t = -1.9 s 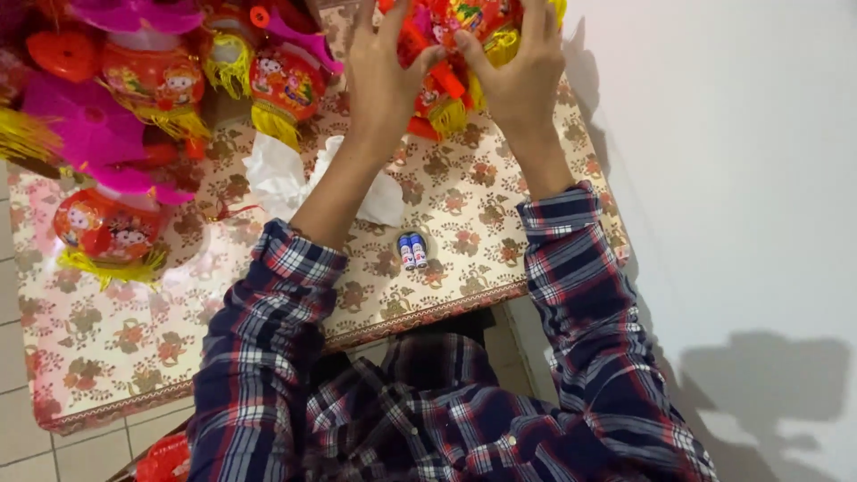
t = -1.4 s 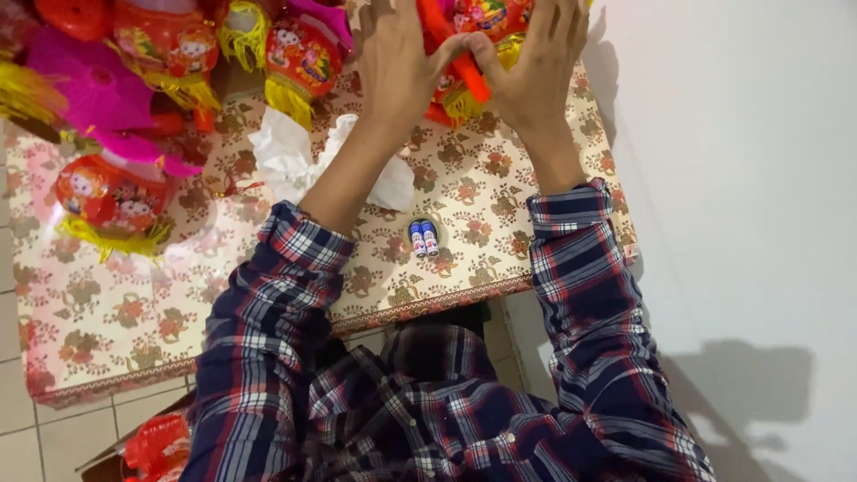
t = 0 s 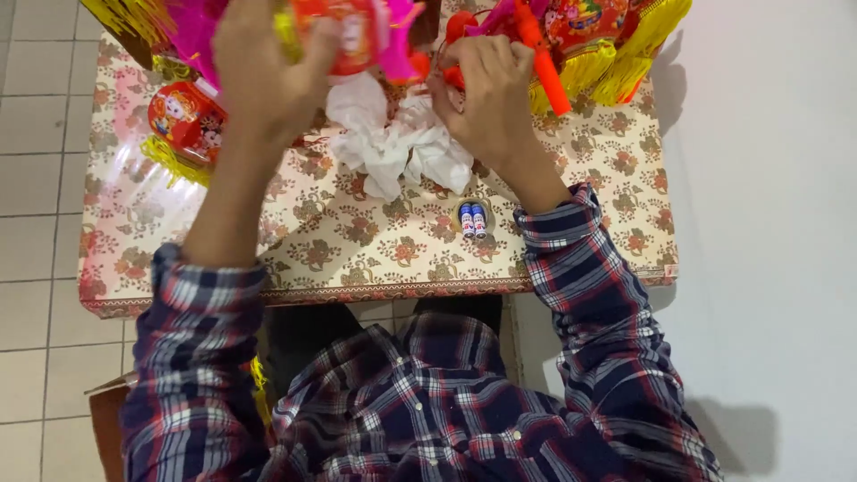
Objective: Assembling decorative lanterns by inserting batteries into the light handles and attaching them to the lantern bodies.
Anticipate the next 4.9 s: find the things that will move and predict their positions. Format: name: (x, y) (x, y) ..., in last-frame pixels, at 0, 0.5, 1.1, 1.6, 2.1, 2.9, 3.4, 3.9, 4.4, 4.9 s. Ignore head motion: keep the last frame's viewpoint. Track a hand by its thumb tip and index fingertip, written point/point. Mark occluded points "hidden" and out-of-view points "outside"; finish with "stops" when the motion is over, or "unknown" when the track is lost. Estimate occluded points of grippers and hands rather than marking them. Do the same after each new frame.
red lantern with pink roof and yellow fringe: (335, 33) (147, 63) (241, 158) (248, 158) stops
red lantern handle tube: (453, 78) (418, 102) (453, 157) (437, 136) (434, 134) (443, 111) (442, 109) (438, 110) (436, 114) (431, 115)
red handle cap with cord: hidden hidden (408, 163) (401, 133) (399, 130) (392, 111) (392, 109) (390, 109) (391, 113) (384, 126)
round red plastic ornament: (412, 67) (353, 55) (352, 178) (341, 146) hidden hidden hidden hidden hidden hidden
left hand: (329, 13)/outside (53, 56)/(110, 30) (211, 150)/(214, 114) (359, 128)/(347, 93) (418, 135)/(408, 110) (409, 121)/(397, 92) (405, 115)/(397, 91) (404, 115)/(396, 89) (401, 112)/(398, 92) (405, 121)/(386, 126)
right hand: (425, 81)/(442, 59) (412, 115)/(402, 80) (442, 164)/(424, 153) (442, 127)/(426, 124) (434, 128)/(437, 139) (437, 115)/(445, 101) (444, 109)/(439, 93) (440, 111)/(435, 92) (439, 116)/(428, 95) (438, 114)/(439, 98)

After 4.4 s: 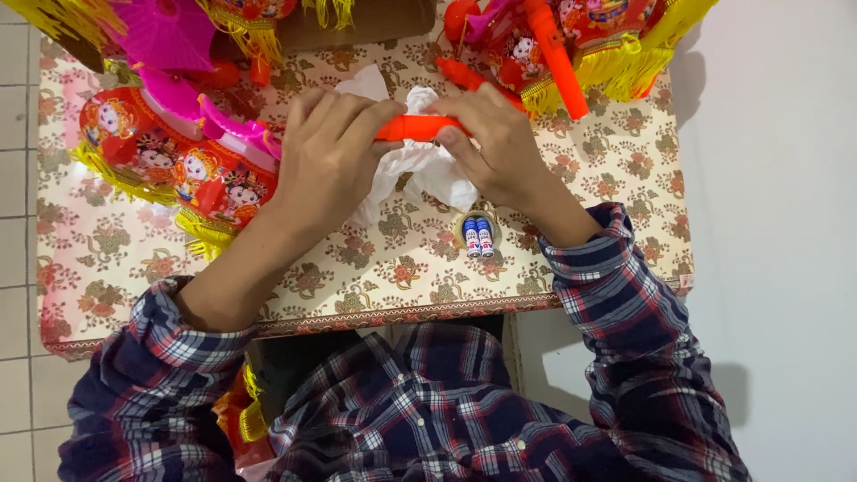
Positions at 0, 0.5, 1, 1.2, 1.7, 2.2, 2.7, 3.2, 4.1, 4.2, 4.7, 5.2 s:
red lantern handle tube: (439, 129) (433, 129) (438, 146) (412, 171) (391, 146) (402, 146) (417, 161) (420, 170) (423, 164) (423, 165) (420, 160) (440, 146)
red handle cap with cord: (388, 129) (380, 145) hidden hidden hidden hidden hidden hidden hidden hidden (390, 167) (395, 142)
blue and white AA battery: (471, 237) (471, 237) (471, 237) (471, 237) (471, 237) (474, 194) (472, 145) (459, 161) hidden hidden hidden hidden
blue and white AA battery: (485, 237) (485, 237) (485, 237) (485, 237) (485, 237) (489, 189) (494, 120) (490, 137) (480, 141) (464, 148) (434, 155) (429, 142)
left hand: (399, 126)/(396, 106) (405, 139)/(383, 143) (398, 163)/(414, 111) (428, 167)/(424, 140) (403, 164)/(410, 121) (419, 164)/(415, 129) (433, 175)/(427, 148) (437, 188)/(436, 150) (431, 183)/(434, 147) (431, 183)/(434, 147) (430, 182)/(423, 127) (412, 153)/(390, 90)
right hand: (445, 134)/(429, 104) (440, 124)/(442, 109) (426, 154)/(434, 125) (413, 184)/(415, 159) (477, 283)/(458, 248) (466, 217)/(463, 207) (488, 134)/(474, 131) (480, 152)/(464, 139) (496, 132)/(468, 118) (474, 145)/(450, 126) (425, 175)/(413, 131) (444, 142)/(427, 121)

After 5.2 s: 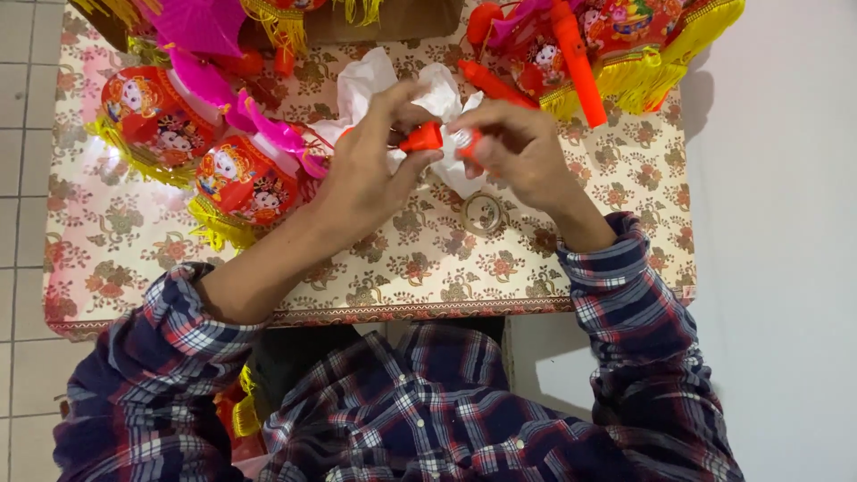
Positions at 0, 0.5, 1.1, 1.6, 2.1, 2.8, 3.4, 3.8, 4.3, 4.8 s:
red lantern handle tube: (469, 145) (465, 152) (468, 170) (481, 139) (482, 138) (481, 129) (473, 135) (460, 144) (457, 145) (469, 157)
red handle cap with cord: (423, 138) (426, 152) (435, 165) (426, 139) (423, 136) (415, 126) (416, 130) (424, 136) (426, 138) (436, 152)
left hand: (437, 150)/(425, 86) (446, 158)/(451, 143) (445, 172)/(456, 154) (437, 151)/(442, 123) (439, 145)/(443, 119) (432, 139)/(430, 105) (431, 142)/(431, 111) (434, 145)/(433, 122) (438, 150)/(436, 130) (448, 167)/(443, 142)
right hand: (475, 140)/(457, 119) (447, 159)/(456, 146) (453, 155)/(480, 137) (466, 148)/(473, 119) (474, 144)/(476, 110) (466, 147)/(483, 112) (473, 146)/(474, 142) (462, 146)/(463, 144) (464, 146)/(457, 153) (458, 154)/(465, 175)

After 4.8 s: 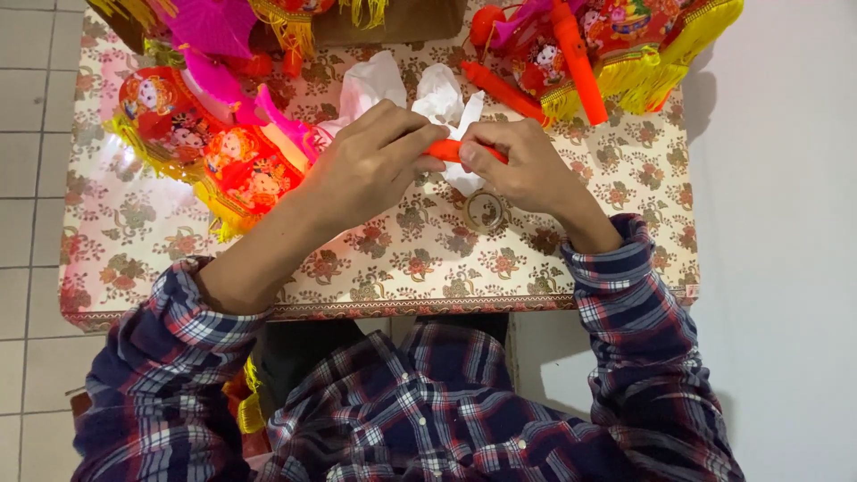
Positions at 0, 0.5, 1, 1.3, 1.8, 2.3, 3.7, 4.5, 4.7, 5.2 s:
red lantern with pink roof and yellow fringe: (253, 169) (253, 169) (253, 169) (295, 164) (347, 152) (378, 136) (372, 138) (368, 137) (368, 128) (350, 107)
red lantern handle tube: (469, 153) (468, 159) (466, 127) (491, 101) (501, 118) (526, 98) (515, 109) (506, 112) (506, 104) (514, 95)
red handle cap with cord: (437, 149) (438, 159) (433, 113) (460, 74) (487, 80) (520, 59) (509, 69) (500, 74) (500, 61) (500, 49)
round red plastic ornament: hidden hidden (362, 128) (387, 96) (402, 56) (430, 48) (422, 42) (421, 43) (422, 29) (428, 25)
left hand: (448, 162)/(442, 138) (450, 173)/(448, 146) (293, 103)/(278, 88) (340, 171)/(261, 83) (307, 132)/(295, 34) (341, 110)/(340, 24) (335, 105)/(341, 38) (331, 104)/(335, 37) (331, 95)/(333, 36) (357, 91)/(313, 23)
right hand: (457, 150)/(465, 171) (448, 164)/(488, 179) (480, 129)/(483, 161) (502, 107)/(495, 138) (514, 119)/(493, 150) (539, 108)/(510, 140) (530, 106)/(500, 134) (523, 103)/(491, 145) (527, 94)/(491, 132) (518, 76)/(498, 114)

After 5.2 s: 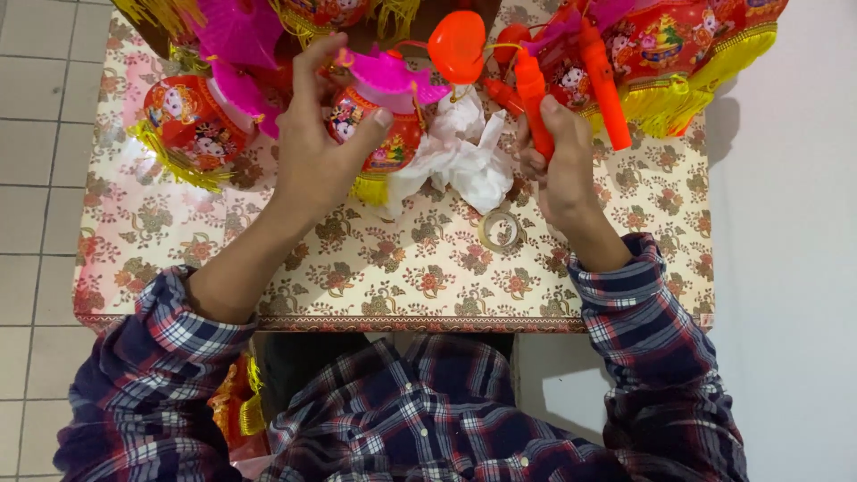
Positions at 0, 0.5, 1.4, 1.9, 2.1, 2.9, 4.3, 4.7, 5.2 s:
red lantern with pink roof and yellow fringe: (375, 127) (346, 118) (332, 110) stops
red lantern handle tube: (538, 118) (525, 118) (508, 154) (497, 160) (483, 152) (491, 155) (482, 159) (517, 149) (469, 190)
red handle cap with cord: (528, 72) (500, 97) (470, 139) (458, 146) (454, 144) (454, 145) (455, 147) (437, 138) hidden
round red plastic ornament: (458, 47) (442, 101) (425, 82) (420, 78) (413, 71) (413, 80) (407, 88) (397, 72) (407, 90)
blue and white AA battery: hidden hidden hidden hidden hidden hidden hidden (515, 134) (490, 204)
left hand: (383, 111)/(343, 41) (385, 124)/(362, 41) (491, 149)/(465, 121) (471, 145)/(463, 128) (456, 124)/(459, 129) (464, 131)/(457, 131) (474, 155)/(446, 138) (444, 147)/(452, 125) (479, 199)/(463, 158)
right hand: (544, 100)/(521, 136) (549, 112)/(555, 162) (496, 154)/(500, 143) (476, 162)/(493, 133) (488, 157)/(478, 138) (470, 165)/(489, 137) (475, 159)/(480, 141) (496, 153)/(501, 130) (462, 216)/(466, 171)

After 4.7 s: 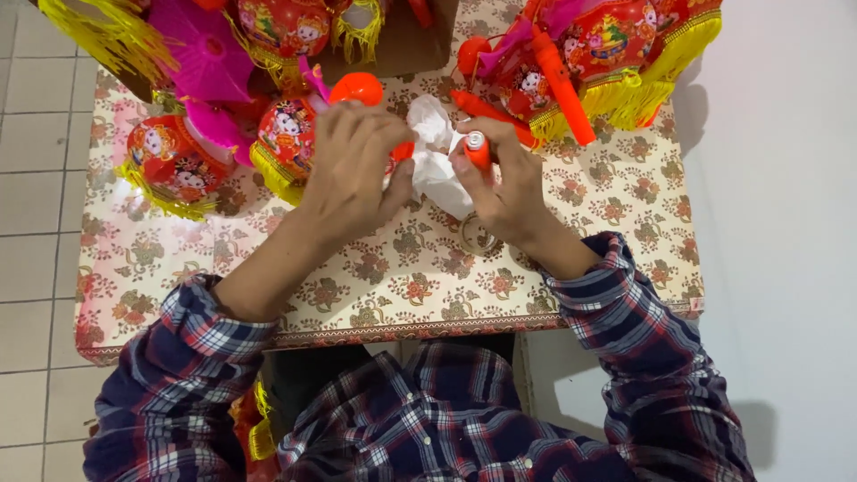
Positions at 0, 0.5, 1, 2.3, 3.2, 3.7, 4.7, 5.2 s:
red lantern handle tube: (478, 153) (437, 196) (442, 182) (496, 168) (438, 148) (419, 140) (463, 122) (450, 142)
red handle cap with cord: (402, 150) hidden hidden (396, 186) (363, 179) (355, 166) (390, 157) (392, 140)
round red plastic ornament: (356, 92) (369, 108) (373, 111) (375, 126) (373, 123) (372, 113) (372, 123) hidden
blue and white AA battery: hidden hidden hidden hidden (544, 200) (494, 253) (475, 230) (475, 230)
blue and white AA battery: (475, 139) (456, 207) (573, 187) (476, 233) stops
left hand: (410, 157)/(414, 136) (449, 204)/(431, 167) (442, 185)/(416, 176) (445, 199)/(430, 155) (403, 167)/(401, 149) (370, 156)/(379, 132) (410, 163)/(401, 149) (409, 147)/(399, 125)
right hand: (459, 159)/(461, 137) (430, 221)/(429, 178) (574, 201)/(554, 174) (520, 172)/(499, 177) (523, 196)/(536, 189) (480, 264)/(484, 245) (477, 144)/(448, 116) (443, 137)/(439, 119)

